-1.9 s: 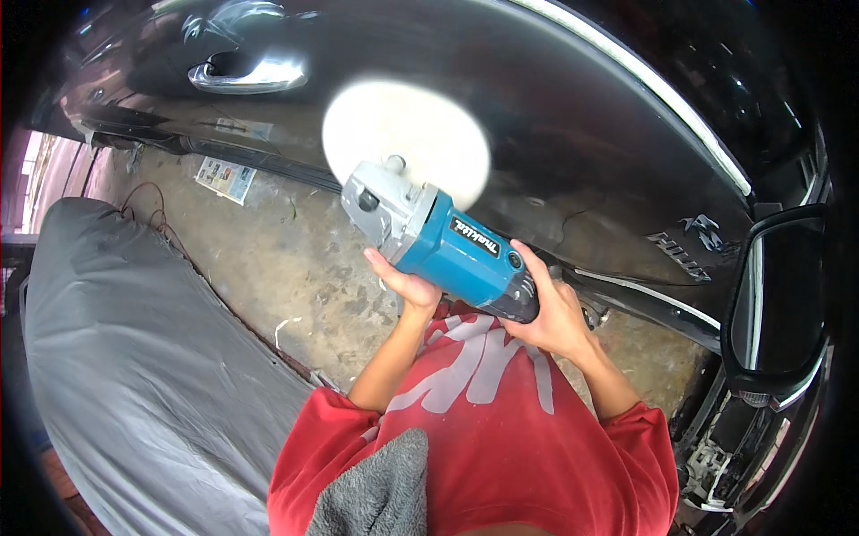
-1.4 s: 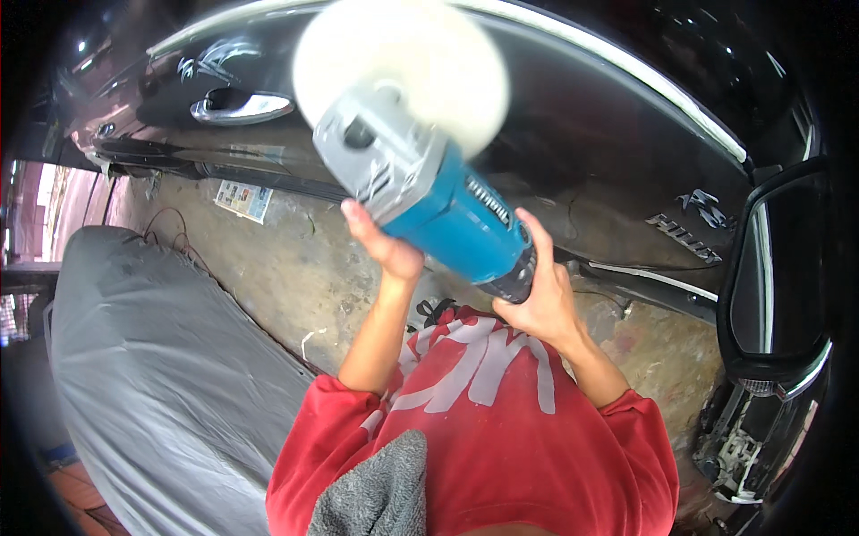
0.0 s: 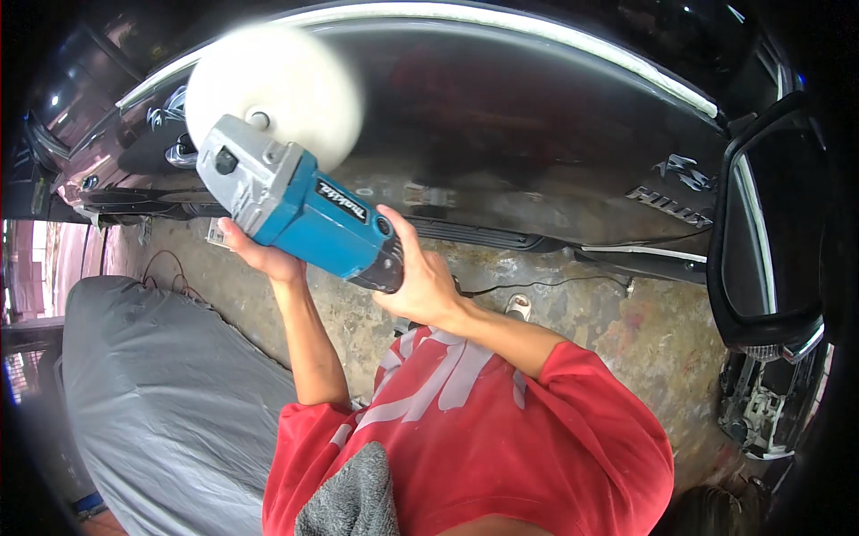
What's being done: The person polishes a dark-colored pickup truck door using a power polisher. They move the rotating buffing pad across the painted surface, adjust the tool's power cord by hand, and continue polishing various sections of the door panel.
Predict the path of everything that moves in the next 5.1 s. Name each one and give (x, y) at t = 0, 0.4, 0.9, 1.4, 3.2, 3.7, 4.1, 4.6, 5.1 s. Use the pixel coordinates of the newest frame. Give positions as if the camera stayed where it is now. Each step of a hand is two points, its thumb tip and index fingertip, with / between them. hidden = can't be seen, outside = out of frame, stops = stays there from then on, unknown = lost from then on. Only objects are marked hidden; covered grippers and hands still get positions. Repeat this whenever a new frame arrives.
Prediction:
blue Makita power polisher with white pad and black cord: (285, 194) (545, 195) (324, 205) (475, 225) (335, 202) (515, 172) (326, 179) (526, 185) (286, 187)
left hand: (218, 224)/(251, 172) (544, 228)/(509, 172) (265, 234)/(292, 193) (468, 272)/(459, 226) (320, 227)/(321, 182) (506, 172)/(494, 132) (257, 190)/(284, 135) (520, 215)/(496, 152) (236, 203)/(204, 145)
right hand: (386, 286)/(392, 207) (497, 305)/(548, 257) (399, 293)/(421, 223) (501, 310)/(530, 259) (399, 272)/(419, 213) (460, 273)/(520, 227) (382, 282)/(420, 210) (470, 290)/(528, 247) (338, 277)/(379, 208)

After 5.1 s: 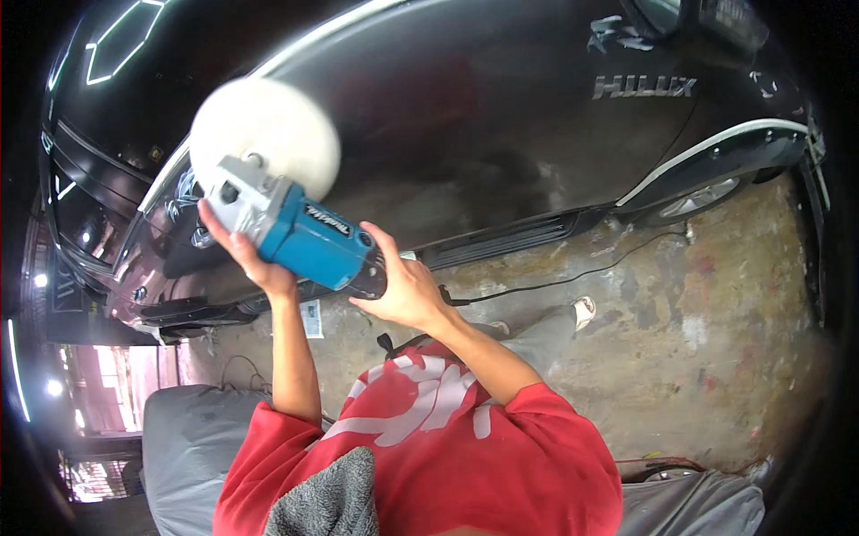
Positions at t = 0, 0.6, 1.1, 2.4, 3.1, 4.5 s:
blue Makita power polisher with white pad and black cord: (279, 217) (453, 122) (297, 222) (408, 182) (255, 249) (378, 166)
left hand: (233, 232)/(206, 200) (424, 71)/(374, 8) (249, 244)/(220, 205) (419, 220)/(350, 154) (227, 263)/(200, 236) (344, 207)/(291, 130)
right hand: (361, 297)/(376, 218) (442, 251)/(512, 176) (382, 294)/(389, 220) (429, 297)/(459, 241) (353, 319)/(351, 248) (385, 310)/(421, 252)

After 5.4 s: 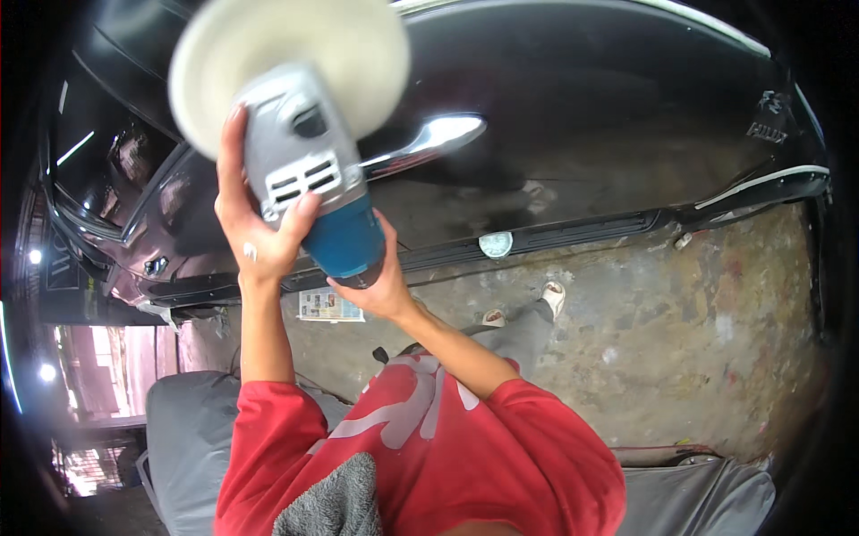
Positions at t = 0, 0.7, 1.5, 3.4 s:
blue Makita power polisher with white pad and black cord: (306, 154) (392, 132) (667, 136) hidden
left hand: (317, 192)/(235, 112) (419, 210)/(368, 72) (396, 402)/(358, 318) unknown
right hand: (333, 282)/(377, 209) (336, 256)/(387, 197) (507, 335)/(561, 276) unknown

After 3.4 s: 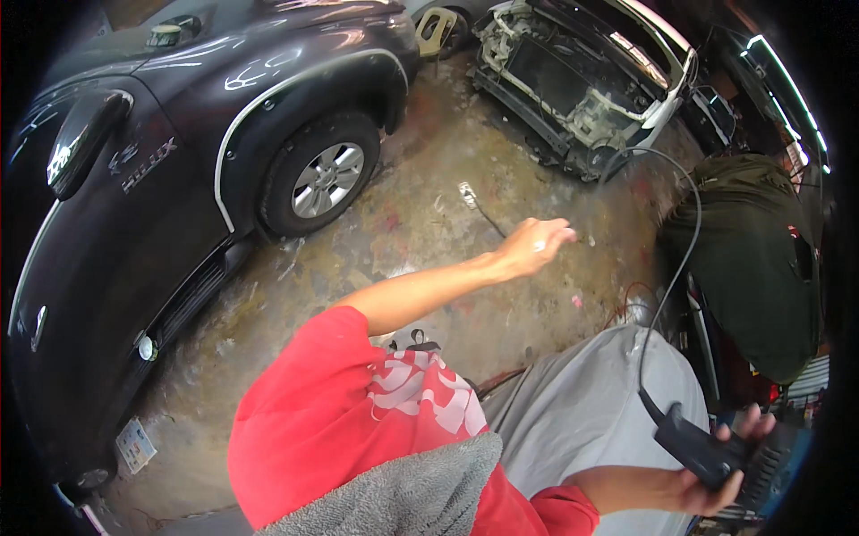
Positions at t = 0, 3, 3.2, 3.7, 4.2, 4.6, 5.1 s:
blue Makita power polisher with white pad and black cord: (765, 469) (753, 193) (767, 172) (364, 34) hidden hidden (105, 384)
orange extension cord: (631, 306) (360, 296) (236, 405) (186, 527) (154, 527) (200, 434) (283, 318)
left hand: (569, 233)/(568, 237) (339, 276)/(332, 265) (202, 470)/(194, 462) (141, 522)/(146, 524) (114, 524)/(117, 524) (162, 447)/(163, 445) (136, 400)/(138, 390)
right hand: (741, 469)/(774, 432) (768, 182)/(766, 149) (738, 181)/(737, 127) (280, 156)/(291, 38) (44, 279)/(27, 204) (62, 392)/(45, 345) (121, 455)/(118, 427)

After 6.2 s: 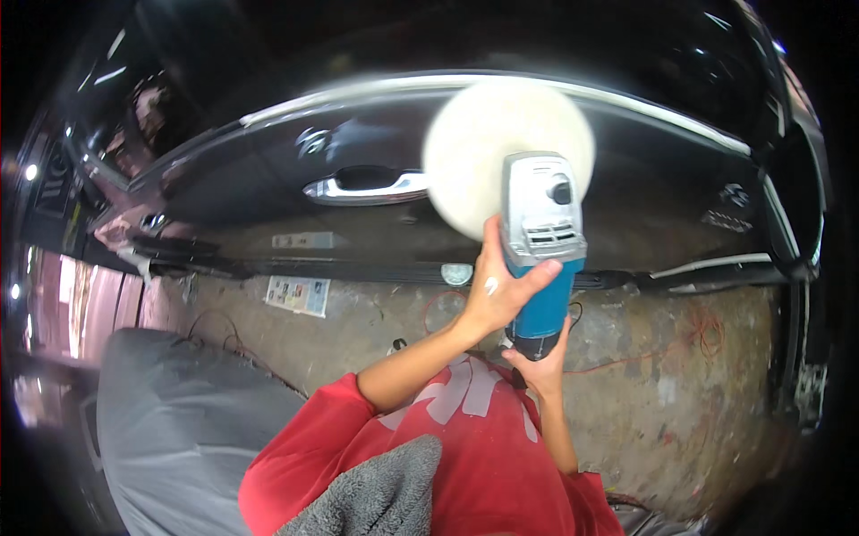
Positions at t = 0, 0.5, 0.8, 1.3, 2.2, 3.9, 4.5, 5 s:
blue Makita power polisher with white pad and black cord: (540, 221) (272, 228) (228, 240) (309, 188) (281, 207) (230, 244) (249, 227) (231, 225)
left hand: (551, 265)/(513, 215) (258, 254)/(274, 226) (215, 265)/(236, 232) (301, 255)/(276, 188) (262, 271)/(260, 221) (222, 277)/(232, 238) (229, 268)/(245, 228) (225, 271)/(228, 235)
right hand: (501, 354)/(550, 302) (314, 312)/(337, 248) (277, 294)/(283, 243) (294, 271)/(326, 225) (259, 264)/(297, 227) (283, 292)/(288, 247) (296, 294)/(313, 244) (278, 279)/(291, 232)

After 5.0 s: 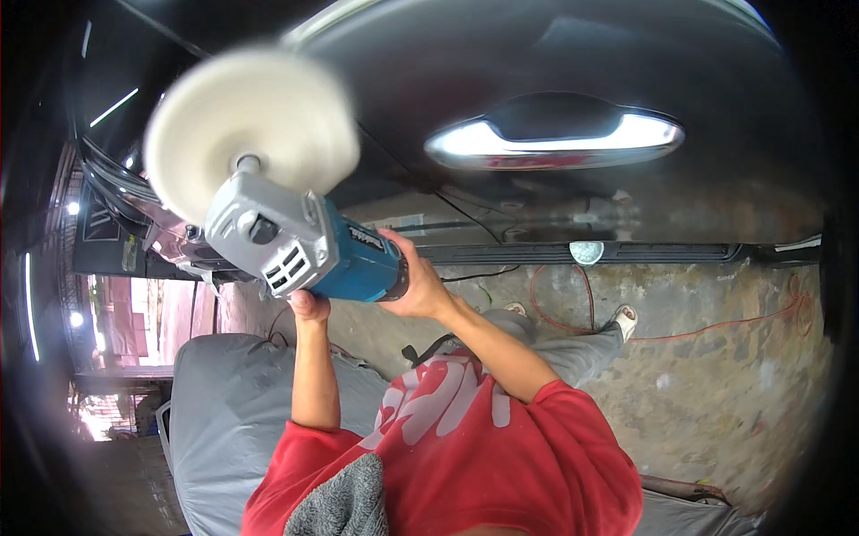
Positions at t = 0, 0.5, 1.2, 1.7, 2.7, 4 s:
blue Makita power polisher with white pad and black cord: (293, 228) (374, 140) (461, 124) (356, 101) (414, 76) (547, 61)
left hand: (295, 299)/(292, 242) (400, 284)/(350, 172) (513, 290)/(442, 109) (424, 274)/(348, 134) (460, 247)/(384, 83) (653, 268)/(598, 41)
right hand: (375, 293)/(388, 226) (387, 275)/(451, 197) (366, 262)/(445, 191) (347, 258)/(426, 176) (363, 249)/(441, 168) (399, 234)/(457, 160)

